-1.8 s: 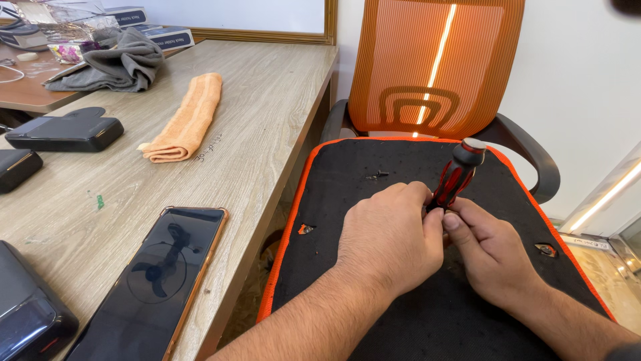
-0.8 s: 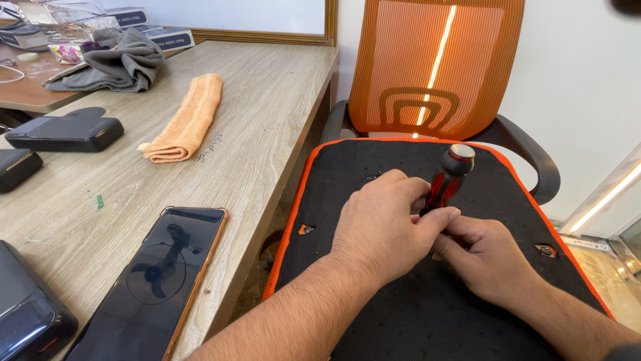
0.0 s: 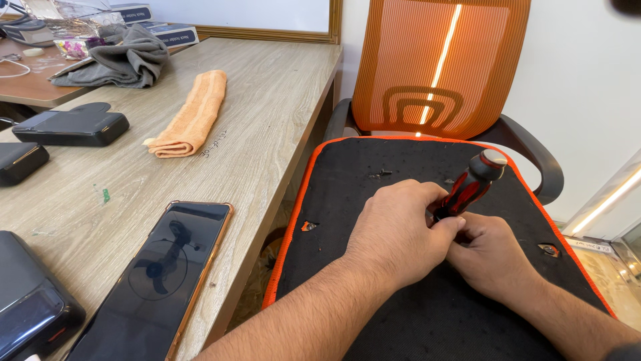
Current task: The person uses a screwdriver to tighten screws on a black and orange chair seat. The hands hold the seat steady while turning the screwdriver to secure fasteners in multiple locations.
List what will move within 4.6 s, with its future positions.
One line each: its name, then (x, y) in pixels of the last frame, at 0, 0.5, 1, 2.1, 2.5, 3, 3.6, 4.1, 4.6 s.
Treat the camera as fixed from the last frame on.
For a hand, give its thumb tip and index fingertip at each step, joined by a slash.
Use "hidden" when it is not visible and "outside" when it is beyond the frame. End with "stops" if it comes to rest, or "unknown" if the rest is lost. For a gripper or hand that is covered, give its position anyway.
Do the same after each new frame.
red and black screwdriver: (467, 189) (458, 186) (459, 188) (444, 176) (455, 181) (462, 176) (440, 173) (445, 179) (447, 182)
left hand: (459, 225)/(443, 214) (453, 222)/(437, 222) (449, 228)/(440, 213) (443, 215)/(426, 223) (447, 218)/(436, 216) (443, 216)/(443, 202) (471, 173)/(445, 153) (474, 181)/(449, 193) (452, 204)/(431, 215)
right hand: (437, 237)/(434, 234) (434, 238)/(428, 238) (456, 218)/(441, 187) (451, 190)/(441, 173) (449, 195)/(438, 179) (459, 195)/(431, 178) (435, 218)/(419, 210) (430, 225)/(422, 215) (437, 221)/(430, 210)

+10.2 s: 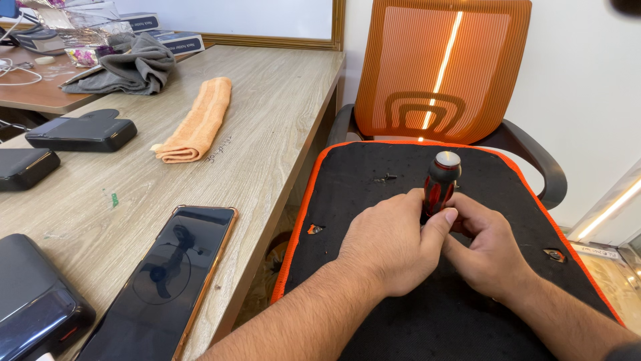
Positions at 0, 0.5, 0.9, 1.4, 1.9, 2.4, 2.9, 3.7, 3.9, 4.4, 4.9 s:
red and black screwdriver: (440, 188) (434, 182) (443, 182) (476, 192) (518, 191) (485, 192) (487, 194) (472, 189) (458, 180) (431, 161) (447, 168)
left hand: (450, 213)/(424, 225) (445, 213)/(416, 209) (445, 217)/(424, 183) (460, 228)/(458, 200) (474, 223)/(511, 173) (504, 233)/(519, 191) (525, 243)/(524, 191) (522, 234)/(510, 177) (507, 217)/(488, 171) (467, 178)/(454, 171) (488, 191)/(478, 160)
right hand: (432, 229)/(424, 214) (420, 243)/(420, 245) (423, 243)/(425, 246) (492, 200)/(526, 143) (467, 202)/(471, 185) (498, 221)/(466, 203) (498, 216)/(481, 191) (481, 213)/(470, 186) (458, 208)/(458, 190) (437, 228)/(427, 217) (454, 210)/(450, 201)

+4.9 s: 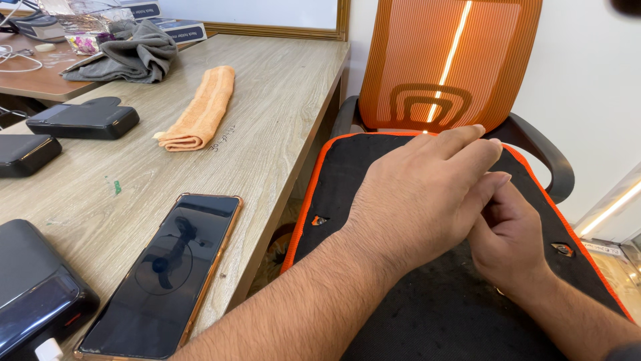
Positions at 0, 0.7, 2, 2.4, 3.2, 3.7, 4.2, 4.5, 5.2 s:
red and black screwdriver: (456, 158) (481, 169) (467, 183) (466, 177) (466, 156) (490, 162) (474, 179) (496, 180) (473, 152)
left hand: (501, 179)/(491, 148) (482, 182)/(478, 142) (461, 193)/(470, 146) (457, 189)/(467, 151) (470, 190)/(488, 156) (468, 191)/(483, 154) (451, 193)/(478, 129) (490, 201)/(503, 142) (467, 202)/(495, 146)
right hand: (461, 201)/(457, 192) (450, 208)/(450, 197) (460, 205)/(449, 188) (451, 209)/(450, 187) (457, 205)/(444, 187) (450, 206)/(459, 183) (453, 208)/(448, 186) (450, 217)/(451, 212) (469, 203)/(446, 185)

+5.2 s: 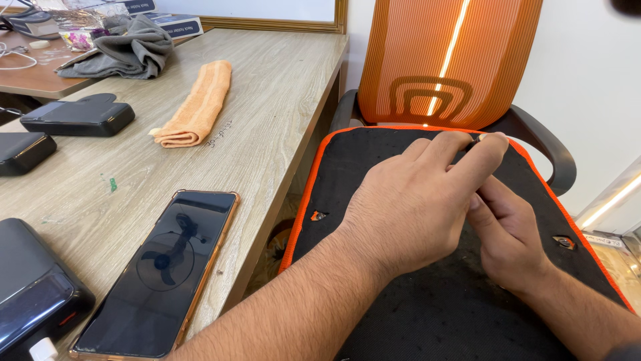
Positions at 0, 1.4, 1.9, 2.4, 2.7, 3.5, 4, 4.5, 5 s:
left hand: (466, 196)/(495, 139) (461, 193)/(484, 144) (481, 190)/(498, 153) (458, 190)/(477, 146) (464, 182)/(468, 135) (456, 191)/(457, 148) (458, 177)/(451, 149) (448, 191)/(456, 144) (447, 193)/(453, 151)
right hand: (469, 198)/(445, 180) (466, 200)/(448, 185) (461, 199)/(457, 183) (476, 209)/(472, 175) (481, 212)/(468, 177) (473, 215)/(465, 175) (469, 216)/(463, 179) (470, 215)/(462, 177) (458, 211)/(457, 173)

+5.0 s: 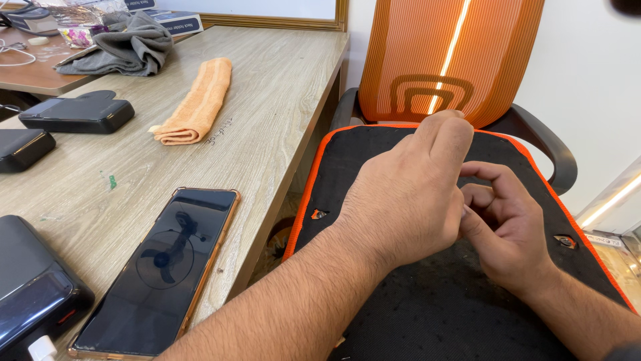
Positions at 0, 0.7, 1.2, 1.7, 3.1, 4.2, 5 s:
red and black screwdriver: hidden hidden hidden (461, 161) (477, 161) (480, 169) (463, 170)
left hand: (447, 190)/(453, 149) (462, 180)/(452, 148) (448, 180)/(459, 145) (446, 184)/(453, 148) (465, 194)/(478, 130) (478, 184)/(482, 139) (451, 191)/(476, 123)
right hand: (458, 209)/(457, 171) (460, 211)/(458, 177) (461, 209)/(461, 170) (462, 212)/(464, 171) (481, 192)/(464, 164) (450, 213)/(443, 199) (451, 206)/(447, 192)

